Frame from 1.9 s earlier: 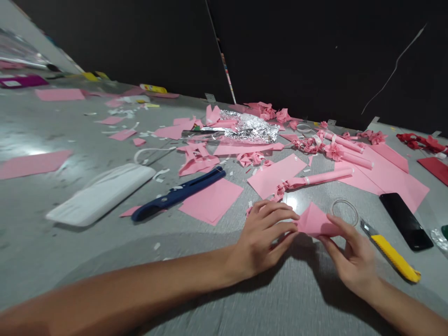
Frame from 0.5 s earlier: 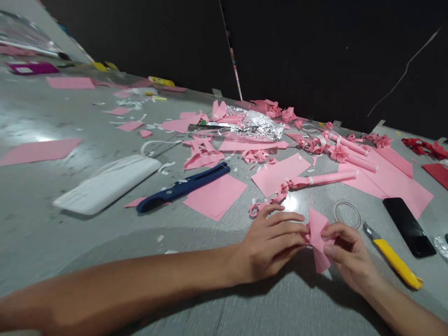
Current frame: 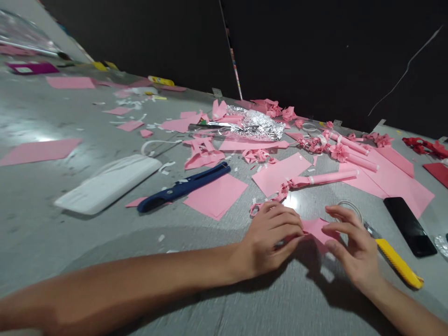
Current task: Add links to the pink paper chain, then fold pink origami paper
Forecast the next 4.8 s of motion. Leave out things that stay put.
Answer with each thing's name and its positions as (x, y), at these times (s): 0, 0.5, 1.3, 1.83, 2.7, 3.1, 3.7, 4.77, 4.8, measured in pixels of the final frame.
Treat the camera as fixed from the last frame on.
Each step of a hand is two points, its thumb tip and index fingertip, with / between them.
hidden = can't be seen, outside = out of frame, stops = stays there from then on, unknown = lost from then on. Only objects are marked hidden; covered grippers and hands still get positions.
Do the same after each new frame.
creased pink origami paper: (318, 232) (310, 231) (315, 235) (313, 234) (314, 233) (312, 230) (315, 226) (315, 223) (315, 223)
left hand: (303, 233)/(304, 239) (301, 235)/(304, 240) (306, 232)/(305, 236) (303, 221)/(302, 227) (305, 228)/(303, 233) (305, 220)/(299, 226) (306, 223)/(301, 227) (296, 224)/(299, 230) (296, 224)/(300, 230)
right hand: (325, 240)/(322, 233) (315, 254)/(313, 243) (320, 229)/(318, 232) (329, 226)/(315, 230) (323, 230)/(318, 230) (324, 220)/(320, 233) (342, 216)/(319, 228) (332, 227)/(326, 213) (329, 228)/(324, 215)

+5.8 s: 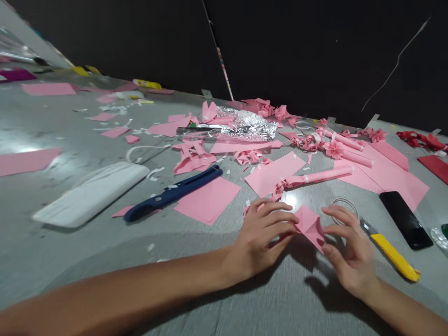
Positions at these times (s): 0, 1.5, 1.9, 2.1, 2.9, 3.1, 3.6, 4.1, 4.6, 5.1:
creased pink origami paper: (309, 226) (313, 233) (316, 233) (311, 226) (303, 234) (303, 235) (308, 229) (308, 236) (309, 230) (301, 227)
left hand: (293, 228)/(296, 235) (302, 246)/(304, 248) (297, 235)/(297, 240) (295, 235)/(296, 242) (301, 242)/(302, 244) (299, 243)/(301, 245) (297, 238)/(297, 244) (298, 244)/(303, 250) (298, 240)/(298, 244) (298, 242)/(299, 244)
right hand: (322, 243)/(320, 233) (319, 225)/(323, 226) (320, 237)/(322, 234) (321, 247)/(323, 243) (310, 249)/(301, 247) (306, 250)/(304, 245) (312, 242)/(314, 243) (310, 246)/(312, 242) (312, 246)/(316, 242) (309, 252)/(304, 245)

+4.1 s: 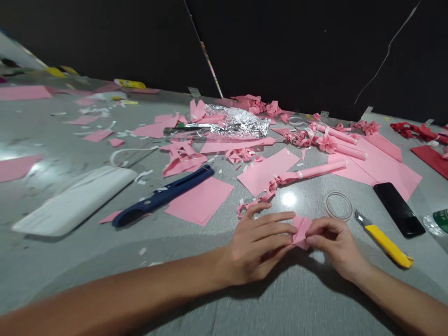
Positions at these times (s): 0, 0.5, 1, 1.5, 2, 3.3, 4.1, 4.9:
creased pink origami paper: (301, 231) (302, 225) (294, 222) (296, 227) (301, 228) (299, 233) (296, 238) (306, 225)
left hand: (291, 239)/(295, 245) (291, 236)/(291, 240) (291, 238)/(292, 240) (290, 240)/(295, 242) (288, 238)/(296, 243) (289, 237)/(292, 239) (294, 241)/(297, 241) (299, 248)/(304, 220)
right hand: (304, 240)/(306, 237) (306, 240)/(309, 236) (303, 247)/(298, 240) (305, 246)/(293, 242) (298, 243)/(301, 242) (298, 254)/(304, 243) (303, 246)/(296, 246) (312, 219)/(307, 225)

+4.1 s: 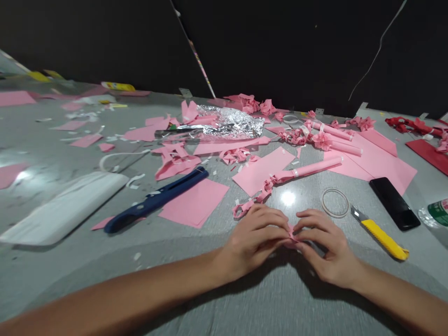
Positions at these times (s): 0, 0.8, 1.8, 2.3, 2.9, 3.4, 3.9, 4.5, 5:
creased pink origami paper: (291, 236) (301, 222) (303, 214) (296, 221) (294, 227) (296, 221) (289, 222) (294, 213) (295, 209)
left hand: (289, 238)/(292, 239) (295, 245)/(299, 218) (285, 220)/(294, 219) (270, 212)/(278, 219) (273, 214)/(283, 223) (281, 216)/(283, 208) (283, 212)/(283, 216) (287, 223)/(289, 221) (285, 218)/(287, 217)
right hand: (299, 244)/(291, 244) (307, 217)/(303, 223) (311, 219)/(307, 212) (315, 217)/(308, 205) (311, 215)/(313, 189) (303, 219)/(307, 199) (303, 222)/(304, 222) (304, 222)/(304, 215) (304, 222)/(304, 219)

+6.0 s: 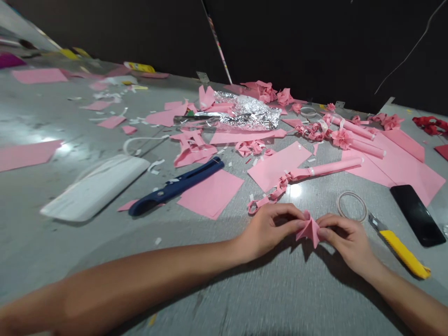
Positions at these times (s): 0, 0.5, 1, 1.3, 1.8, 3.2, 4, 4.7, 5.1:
creased pink origami paper: (309, 229) (309, 231) (312, 215) (311, 216) (312, 218) (318, 227) (317, 220) (309, 221) (311, 223)
left hand: (307, 222)/(308, 227) (315, 227)/(309, 228) (300, 222)/(305, 226) (301, 220)/(303, 225) (301, 221)/(304, 226) (317, 253)/(307, 236) (302, 223)/(292, 209) (295, 211)/(295, 212) (294, 216)/(298, 219)
right hand: (317, 228)/(315, 235) (310, 229)/(312, 241) (327, 226)/(321, 229) (328, 223)/(322, 227) (331, 217)/(326, 227) (319, 235)/(319, 224) (325, 232)/(329, 211) (331, 225)/(325, 216) (330, 220)/(338, 193)

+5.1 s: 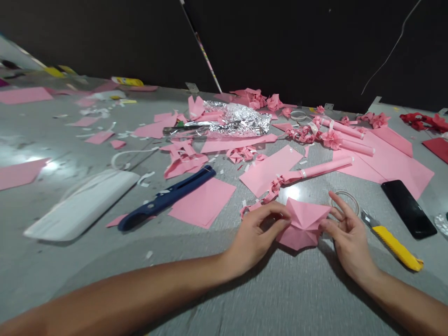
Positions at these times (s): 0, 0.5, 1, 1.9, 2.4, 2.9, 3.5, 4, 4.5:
creased pink origami paper: (303, 225) (302, 227) (299, 242) (307, 228) (311, 230) (310, 225) (315, 226) (308, 234) (313, 228)
left hand: (286, 219)/(290, 222) (288, 217)/(291, 211) (291, 224)/(297, 222) (292, 231)/(295, 234) (289, 232)/(294, 236) (290, 231)/(293, 236) (292, 229)/(295, 234) (293, 239)/(297, 242) (294, 233)/(294, 238)
right hand: (322, 220)/(329, 193) (319, 222)/(316, 207) (305, 249)/(306, 256) (314, 235)/(309, 233) (319, 237)/(311, 239) (325, 241)/(320, 238) (344, 240)/(317, 233) (316, 234)/(311, 248) (320, 239)/(310, 241)

